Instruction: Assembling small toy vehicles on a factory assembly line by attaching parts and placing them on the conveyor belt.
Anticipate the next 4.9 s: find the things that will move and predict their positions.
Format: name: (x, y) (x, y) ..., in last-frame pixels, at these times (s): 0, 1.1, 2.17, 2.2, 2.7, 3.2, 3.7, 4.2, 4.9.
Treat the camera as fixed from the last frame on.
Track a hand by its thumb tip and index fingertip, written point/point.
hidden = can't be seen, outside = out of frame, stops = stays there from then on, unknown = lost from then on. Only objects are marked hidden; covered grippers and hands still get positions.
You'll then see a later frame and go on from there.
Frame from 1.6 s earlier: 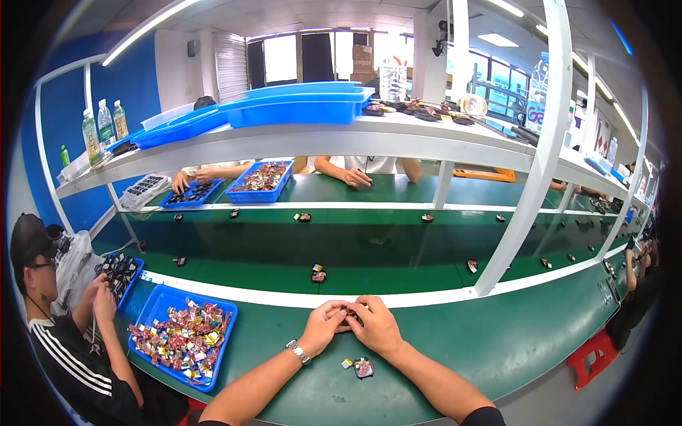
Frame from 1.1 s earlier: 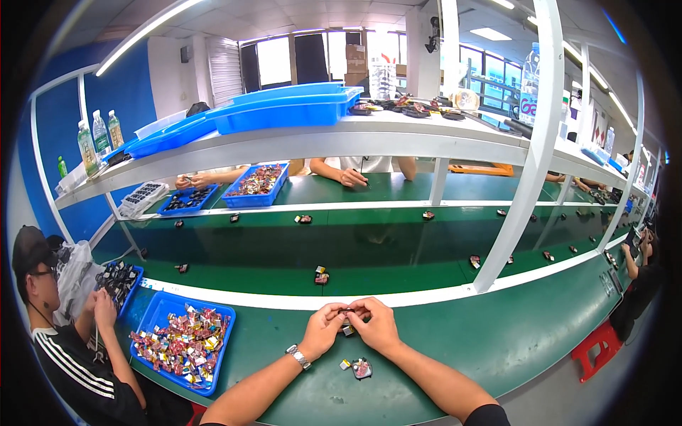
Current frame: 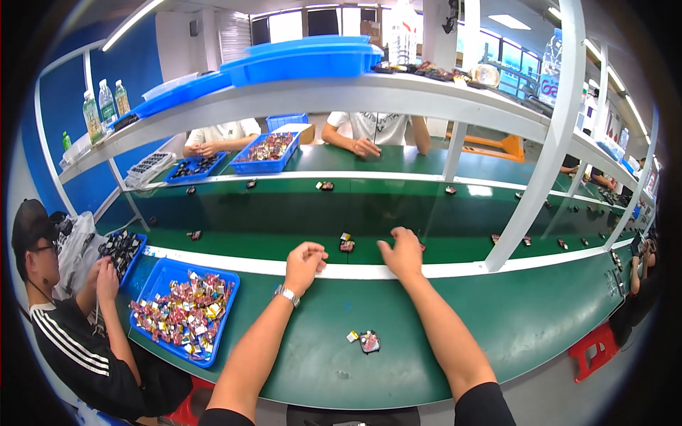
small black toy shell with red circuit board: (419, 247) (435, 253) stops
small black toy shell with red circuit board: (346, 245) (353, 285) (356, 289) (356, 289) (358, 287) (357, 285) (359, 283) (357, 282) (353, 283)
left hand: (319, 253)/(322, 250) (350, 282)/(357, 271) (354, 293)/(362, 278) (354, 292)/(361, 279) (350, 284)/(354, 276) (350, 284)/(354, 275) stops
right hand: (385, 243)/(395, 233) (364, 296)/(362, 288) (361, 295)/(362, 294) (362, 296)/(362, 294) (358, 292)/(356, 287) (357, 291)/(353, 284) (358, 290)/(353, 282) stops

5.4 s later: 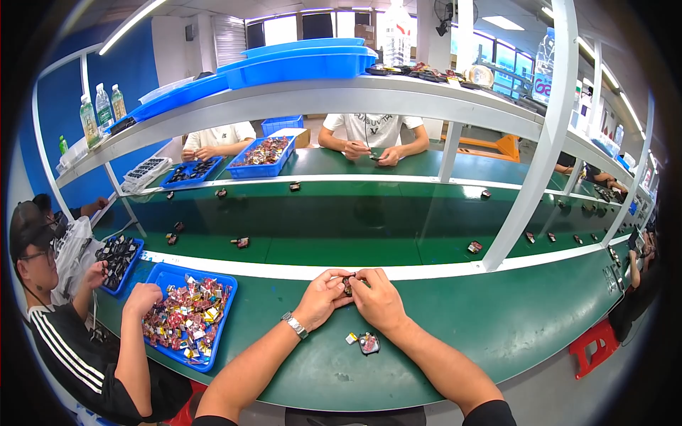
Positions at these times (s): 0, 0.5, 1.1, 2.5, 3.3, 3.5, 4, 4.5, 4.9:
small black toy shell with red circuit board: (347, 285) (351, 283) (353, 283) (410, 253) (427, 251) stops
small black toy shell with red circuit board: (369, 344) (369, 344) (369, 344) (369, 344) (352, 294) (354, 294) (357, 300) stops
left hand: (345, 284)/(348, 275) (347, 283)/(348, 275) (347, 284)/(350, 276) (344, 285)/(349, 281) (348, 288)/(358, 280) (348, 288)/(356, 278) (354, 297)/(364, 287) stops
right hand: (357, 290)/(354, 281) (355, 287)/(353, 281) (354, 287)/(355, 283) (398, 261)/(412, 251) (359, 303)/(354, 286) (362, 298)/(359, 288) (365, 308)/(367, 303) (363, 303)/(363, 300) (363, 305)/(361, 300)

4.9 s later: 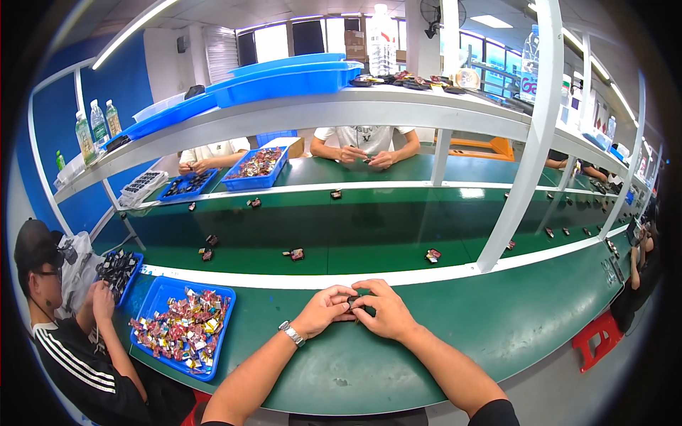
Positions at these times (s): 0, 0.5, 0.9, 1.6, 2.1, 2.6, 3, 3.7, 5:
right hand: (358, 311)/(356, 307) (356, 308)/(354, 301) (357, 308)/(354, 300) (356, 305)/(352, 298) (359, 305)/(355, 298) (358, 303)/(356, 296) stops

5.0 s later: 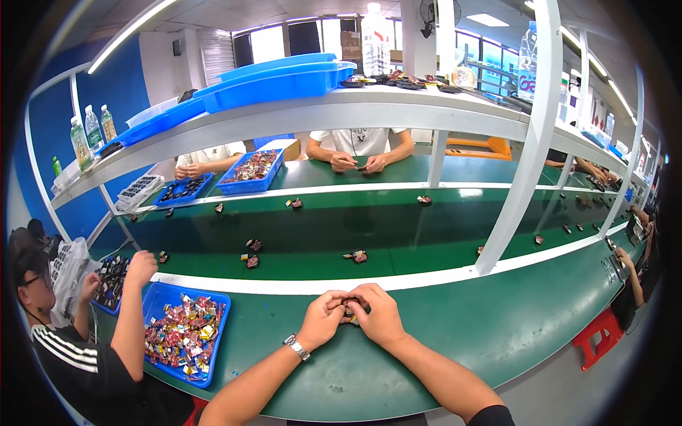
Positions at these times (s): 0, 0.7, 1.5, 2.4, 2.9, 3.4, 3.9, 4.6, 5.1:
small black toy shell with red circuit board: (350, 305) (349, 306) (348, 307) (438, 250) stops
small black toy shell with red circuit board: (359, 257) (359, 257) (359, 257) (392, 254) (367, 301) (332, 300) (335, 303) (339, 304) (343, 307)
left hand: (342, 306)/(350, 296) (344, 305)/(349, 298) (338, 307)/(345, 297) (335, 301)/(338, 296) (335, 290)/(346, 293) (342, 303)/(348, 287) (345, 307)/(349, 292) stops
right hand: (351, 303)/(352, 296) (352, 304)/(353, 296) (348, 306)/(349, 300) (376, 260)/(392, 249) (363, 309)/(366, 284) (352, 306)/(353, 293) (356, 307)/(353, 299) (357, 310)/(354, 305) (355, 314)/(354, 310)

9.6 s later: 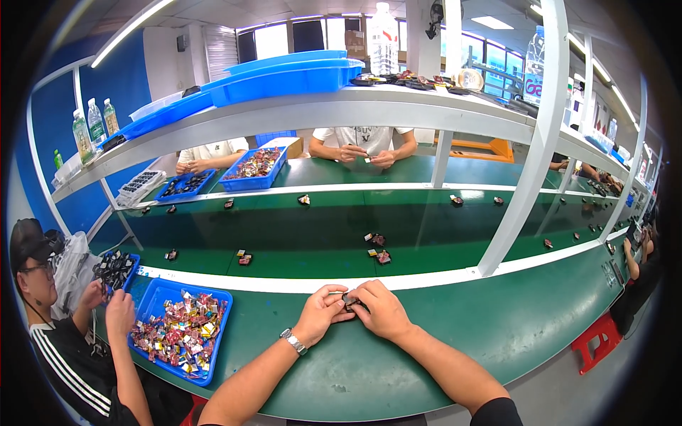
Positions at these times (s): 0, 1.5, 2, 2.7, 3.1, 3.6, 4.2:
small black toy shell with red circuit board: (350, 301) (463, 276) stops
small black toy shell with red circuit board: (383, 257) (383, 257) (400, 250) (334, 338) stops
small black toy shell with red circuit board: (377, 240) (377, 240) (388, 238) (342, 338) (349, 321) (333, 300) (345, 304)
left hand: (342, 301)/(346, 291) (349, 307)/(355, 301) (355, 308)/(361, 305) (330, 291)/(335, 289) (349, 305)/(355, 305) (342, 304)/(348, 288) (345, 311)/(354, 296)
right hand: (356, 307)/(354, 300) (420, 257)/(435, 244) (399, 242)/(407, 234) (339, 346)/(335, 320) (361, 333)/(354, 305) (351, 311)/(347, 292) (357, 316)/(354, 313)

